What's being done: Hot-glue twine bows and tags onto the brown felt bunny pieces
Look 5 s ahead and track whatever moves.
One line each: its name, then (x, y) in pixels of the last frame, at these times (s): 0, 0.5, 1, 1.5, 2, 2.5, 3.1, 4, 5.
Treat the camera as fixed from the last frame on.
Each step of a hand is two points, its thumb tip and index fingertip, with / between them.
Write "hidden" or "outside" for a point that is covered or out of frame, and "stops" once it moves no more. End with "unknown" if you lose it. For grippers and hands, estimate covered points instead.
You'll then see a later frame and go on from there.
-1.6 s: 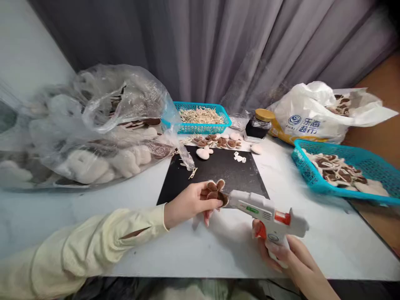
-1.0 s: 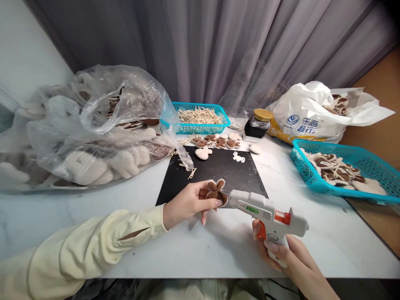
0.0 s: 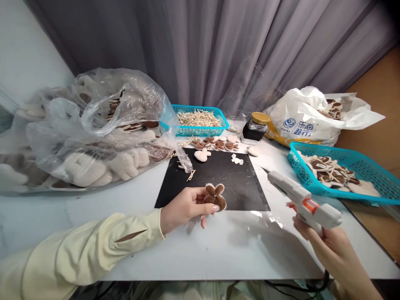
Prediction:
brown felt bunny piece: (215, 197) (218, 206) (219, 218) (213, 209) (219, 209) (217, 213) (215, 212) (219, 197) (206, 201)
white hot glue gun: (304, 204) (271, 195) stops
left hand: (222, 212)/(221, 206) (225, 221)/(224, 212) (222, 233)/(219, 224) (221, 221)/(218, 216) (225, 219)/(221, 216) (222, 226)/(219, 219) (220, 223)/(219, 218) (230, 209)/(227, 205) (211, 211)/(208, 209)
right hand: (295, 219)/(288, 209) (277, 187)/(265, 174) (186, 165)/(179, 166) (218, 164)/(214, 168) (225, 167)/(219, 170) (178, 157)/(176, 153) (207, 161)/(201, 161) (240, 205)/(233, 199) (175, 153)/(169, 156)

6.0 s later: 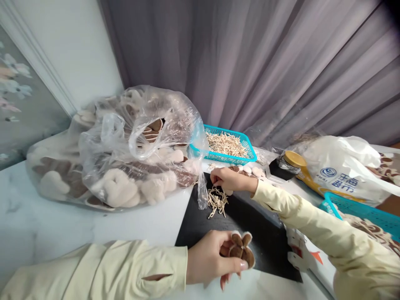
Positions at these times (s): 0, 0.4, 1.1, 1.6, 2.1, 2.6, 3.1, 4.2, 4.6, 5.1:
brown felt bunny piece: (241, 251) (243, 251) (243, 249) (261, 268) (263, 269) (269, 280) (267, 278) (268, 265) (263, 257) (266, 262)
cream twine bow: hidden hidden hidden (281, 294) (272, 276) (273, 273) (272, 272) (270, 262) (262, 253) (265, 258)
left hand: (248, 266)/(242, 257) (254, 270)/(246, 259) (256, 272)/(246, 259) (277, 296)/(263, 270) (277, 297)/(268, 277) (276, 278)/(266, 278) (270, 271)/(264, 277) (275, 281)/(265, 269) (274, 282)/(264, 265) (277, 289)/(265, 265)
right hand: (210, 186)/(209, 182) (212, 188)/(209, 183) (218, 179)/(218, 174) outside (287, 283)/(285, 276) (285, 279)/(285, 276) (285, 281)/(283, 278) (278, 282)/(278, 260) (329, 270)/(326, 249) (319, 273)/(311, 254)

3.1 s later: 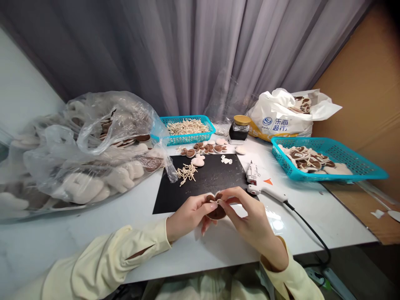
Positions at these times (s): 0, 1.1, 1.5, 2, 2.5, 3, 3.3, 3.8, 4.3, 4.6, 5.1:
brown felt bunny piece: (216, 208) (216, 199) (216, 198) (217, 199) (214, 200) (212, 194) (210, 191) stops
white hot glue gun: (262, 183) (262, 183) (262, 183) (262, 183) (262, 183) (261, 182) (284, 215) (268, 220) (265, 218) stops
cream twine bow: (216, 201) (217, 197) (215, 196) (216, 197) (214, 197) (211, 193) (208, 188) stops
left hand: (218, 203)/(218, 210) (220, 206)/(219, 205) (221, 208)/(220, 204) (222, 211)/(220, 203) (222, 212)/(221, 208) (219, 206)/(218, 205) (217, 201)/(216, 201) (216, 200)/(216, 201) stops
right hand: (226, 203)/(221, 200) (221, 205)/(221, 193) (268, 190)/(268, 178) (256, 192)/(253, 184) (234, 202)/(231, 204) (271, 194)/(266, 185) (272, 225)/(270, 235) (262, 232)/(258, 244) (259, 230)/(265, 251) (260, 229)/(263, 247) (261, 229)/(263, 247)

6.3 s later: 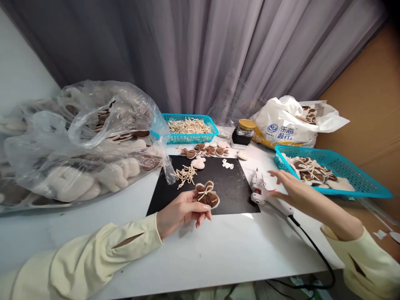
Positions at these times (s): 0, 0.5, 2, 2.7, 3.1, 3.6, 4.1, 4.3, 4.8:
left hand: (210, 207)/(210, 206) (209, 210)/(210, 206) (212, 208)/(218, 206) (214, 212)/(219, 208) (213, 212)/(219, 211) (218, 213)/(221, 216) (221, 215)/(221, 221) (221, 214)/(221, 219) (220, 210)/(223, 216)
right hand: (266, 189)/(264, 176) (222, 164)/(221, 161) (240, 229)/(221, 218) (232, 213)/(222, 211) (222, 210)/(224, 217) (227, 211)/(227, 216) (225, 208)/(227, 213) (225, 209)/(228, 215) (224, 207)/(232, 201)

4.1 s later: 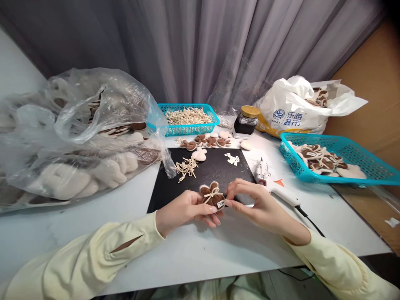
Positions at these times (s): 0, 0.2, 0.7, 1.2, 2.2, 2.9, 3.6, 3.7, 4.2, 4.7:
small white tag: (221, 203) (221, 203) (220, 205) (223, 202) (224, 203) (223, 200) (219, 195) (221, 195) (221, 201) (221, 203)
left hand: (223, 210)/(224, 215) (223, 209)/(224, 213) (223, 205)/(225, 210) (223, 205)/(221, 198) (223, 204)/(223, 207) (221, 202)/(220, 203) (218, 196)/(222, 197) (219, 197)/(222, 198) (223, 202)/(220, 208) (224, 205)/(219, 216)
right hand: (227, 202)/(229, 207) (228, 203)/(231, 209) (227, 202)/(234, 195) (226, 204)/(231, 197) (230, 203)/(230, 190) (232, 200)/(229, 189) (235, 193)/(231, 195) (233, 196)/(230, 195) (229, 198)/(226, 201) (226, 199)/(229, 204)

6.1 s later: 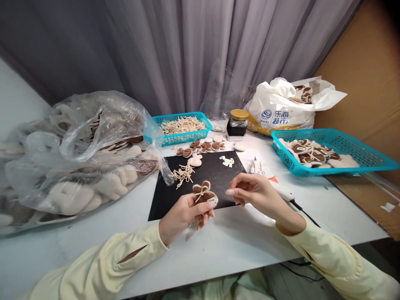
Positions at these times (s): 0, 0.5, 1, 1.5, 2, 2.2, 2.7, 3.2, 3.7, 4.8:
brown felt bunny piece: (205, 195) (210, 194) (207, 193) (198, 207) (198, 207) (198, 207) (198, 207) (198, 207) (198, 207) (224, 202)
cream twine bow: (202, 193) (210, 192) (206, 191) (196, 201) (196, 201) (196, 201) (196, 201) (196, 201) (196, 201) (222, 199)
small white tag: (212, 200) (213, 199) (214, 197) (206, 203) (206, 203) (206, 203) (206, 203) (206, 203) (206, 203) (230, 211)
left hand: (216, 203)/(213, 209) (220, 206)/(224, 204) (215, 200)/(215, 207) (223, 232)/(238, 249) (176, 272)/(178, 274) outside/(234, 295) (183, 268)/(193, 270) unknown
right hand: (228, 190)/(234, 193) (221, 197)/(216, 200) (247, 189)/(252, 195) (219, 233)/(203, 220) outside/(190, 268) outside outside (300, 233)/(291, 226) (327, 181)/(320, 170) (230, 216)/(220, 201)

